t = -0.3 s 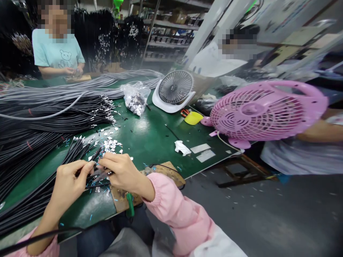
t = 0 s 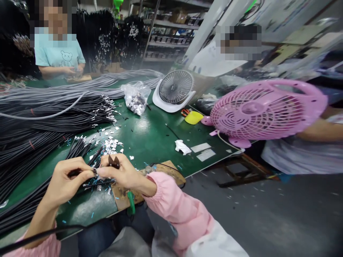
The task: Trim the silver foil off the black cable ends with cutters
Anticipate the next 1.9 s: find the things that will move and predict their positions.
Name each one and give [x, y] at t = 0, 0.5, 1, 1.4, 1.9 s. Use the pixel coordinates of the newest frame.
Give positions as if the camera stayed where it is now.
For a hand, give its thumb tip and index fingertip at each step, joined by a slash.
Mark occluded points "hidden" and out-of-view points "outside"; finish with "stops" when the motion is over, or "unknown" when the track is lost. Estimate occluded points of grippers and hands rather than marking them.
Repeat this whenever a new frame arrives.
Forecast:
small dark cutters: [113, 163] [121, 157] [119, 155] [123, 155] [120, 156]
left hand: [95, 168]/[92, 180] [100, 169]/[92, 182] [93, 163]/[91, 170] [93, 163]/[93, 169] [95, 163]/[94, 170]
right hand: [90, 172]/[103, 177] [103, 165]/[113, 172] [103, 153]/[104, 159] [106, 154]/[109, 162] [105, 158]/[108, 163]

